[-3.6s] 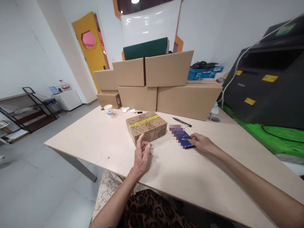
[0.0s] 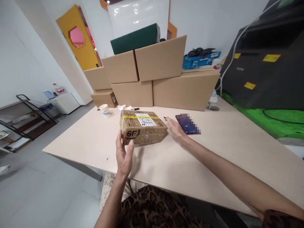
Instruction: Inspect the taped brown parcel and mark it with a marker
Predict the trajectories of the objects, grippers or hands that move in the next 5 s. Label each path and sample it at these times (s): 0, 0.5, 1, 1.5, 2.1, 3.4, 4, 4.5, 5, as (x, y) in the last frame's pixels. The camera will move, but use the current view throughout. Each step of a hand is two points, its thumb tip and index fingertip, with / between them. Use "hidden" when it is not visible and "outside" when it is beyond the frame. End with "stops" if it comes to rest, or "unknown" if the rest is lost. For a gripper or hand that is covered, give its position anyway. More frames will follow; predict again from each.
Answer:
brown parcel with yellow tape: (143, 127) (144, 120) (140, 121) (139, 125) (152, 135) (150, 134) (149, 129) (152, 131) (151, 140)
left hand: (131, 141)/(120, 130) (136, 134)/(120, 119) (138, 135)/(127, 119) unknown
right hand: (165, 116)/(160, 119) (164, 119)/(160, 121) (167, 113)/(157, 122) (158, 124)/(150, 124) (163, 118)/(153, 116) (169, 116)/(165, 122) (178, 113)/(172, 117) (171, 114)/(165, 116) (166, 118)/(165, 123)

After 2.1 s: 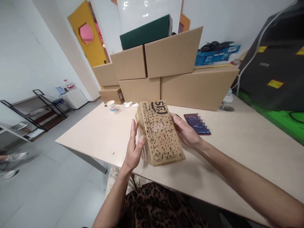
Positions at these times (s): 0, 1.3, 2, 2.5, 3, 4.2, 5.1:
brown parcel with yellow tape: (159, 132) (156, 131) (156, 126) (159, 128) (157, 137) (156, 134) (151, 130)
left hand: (142, 137)/(133, 119) (136, 123)/(133, 119) (130, 124)/(124, 116) (134, 131)/(136, 123) (126, 136)/(135, 131) (140, 160)/(123, 131) (131, 139)/(128, 133)
right hand: (171, 115)/(161, 113) (178, 114)/(172, 120) (187, 111)/(180, 115) (179, 112)/(174, 113) (174, 116)/(173, 121) (178, 149)/(171, 107) (167, 123)/(165, 118)

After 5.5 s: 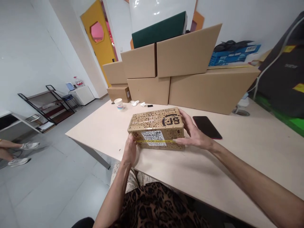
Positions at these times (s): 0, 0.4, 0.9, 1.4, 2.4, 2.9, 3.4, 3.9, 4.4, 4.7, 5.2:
brown parcel with yellow tape: (157, 129) (157, 127) (160, 133) (156, 127) (154, 135) (149, 137) (156, 145) (151, 133) (157, 131) (155, 130) (152, 130)
left hand: (132, 133)/(136, 128) (130, 132)/(131, 123) (138, 133)/(138, 135) (127, 133)/(137, 129) (113, 138)/(116, 137) (128, 137)/(122, 129) (133, 140)/(130, 128) (130, 135)/(128, 131) (140, 143)/(133, 133) (138, 141)/(134, 135) (125, 133)/(129, 132)
right hand: (177, 137)/(175, 109) (187, 124)/(179, 110) (172, 125)/(173, 121) (189, 129)/(179, 119) (177, 128)/(177, 124) (173, 133)/(171, 129) (180, 128)/(172, 115) (174, 149)/(169, 121) (174, 144)/(176, 111) (185, 122)/(179, 111) (190, 117)/(176, 112)

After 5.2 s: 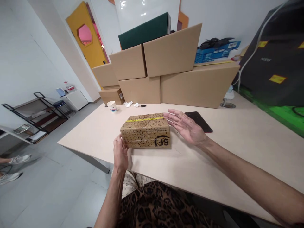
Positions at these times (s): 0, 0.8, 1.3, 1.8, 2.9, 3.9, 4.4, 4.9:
brown parcel with yellow tape: (146, 131) (151, 138) (146, 127) (147, 126) (153, 124) (152, 121) (148, 120) (142, 118)
black marker: (178, 119) (178, 119) (178, 119) (178, 119) (178, 119) (181, 119) (181, 115) (168, 128)
left hand: (119, 136)/(123, 135) (132, 138)/(131, 135) (153, 149)/(136, 128) (148, 148)/(123, 124) (150, 141)/(127, 114) (152, 139)/(132, 115) (148, 135)/(126, 115) (144, 130)/(123, 115)
right hand: (180, 115)/(167, 111) (186, 128)/(160, 113) (169, 117)/(161, 114) (171, 113)/(163, 111) (177, 110)/(173, 109) (186, 123)/(178, 123) (177, 116)/(177, 117) (166, 120)/(172, 122)

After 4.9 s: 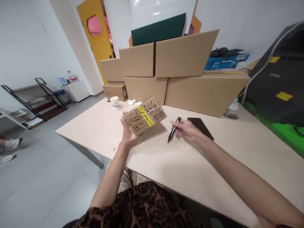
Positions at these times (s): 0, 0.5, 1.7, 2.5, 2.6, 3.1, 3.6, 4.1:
brown parcel with yellow tape: (145, 117) (151, 118) (156, 121) (158, 123) stops
black marker: (174, 130) (191, 117) (198, 122) (201, 118) (200, 118) (201, 118) (196, 119) (198, 116)
left hand: (145, 130)/(126, 111) (149, 135)/(128, 113) (151, 138)/(136, 113) (152, 141)/(139, 114) (152, 141)/(139, 114) (154, 141)/(140, 115) stops
right hand: (169, 122)/(175, 124) (189, 112)/(190, 114) (176, 117)/(180, 120) (180, 110)/(182, 115) (180, 111)/(181, 115) (180, 111)/(180, 114) (175, 113)/(175, 114) (179, 110)/(181, 114)

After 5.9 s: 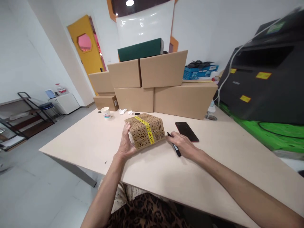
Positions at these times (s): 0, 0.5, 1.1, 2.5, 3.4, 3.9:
brown parcel with yellow tape: (145, 130) (145, 130) (144, 131) (148, 137) (145, 133) (137, 123)
black marker: (174, 144) (173, 149) (173, 149) (173, 149) (173, 149) (169, 129)
right hand: (171, 140)/(167, 142) (178, 132)/(182, 126) (180, 131)/(185, 126) (170, 125)/(161, 122) (169, 129)/(162, 124) (171, 138)/(167, 132)

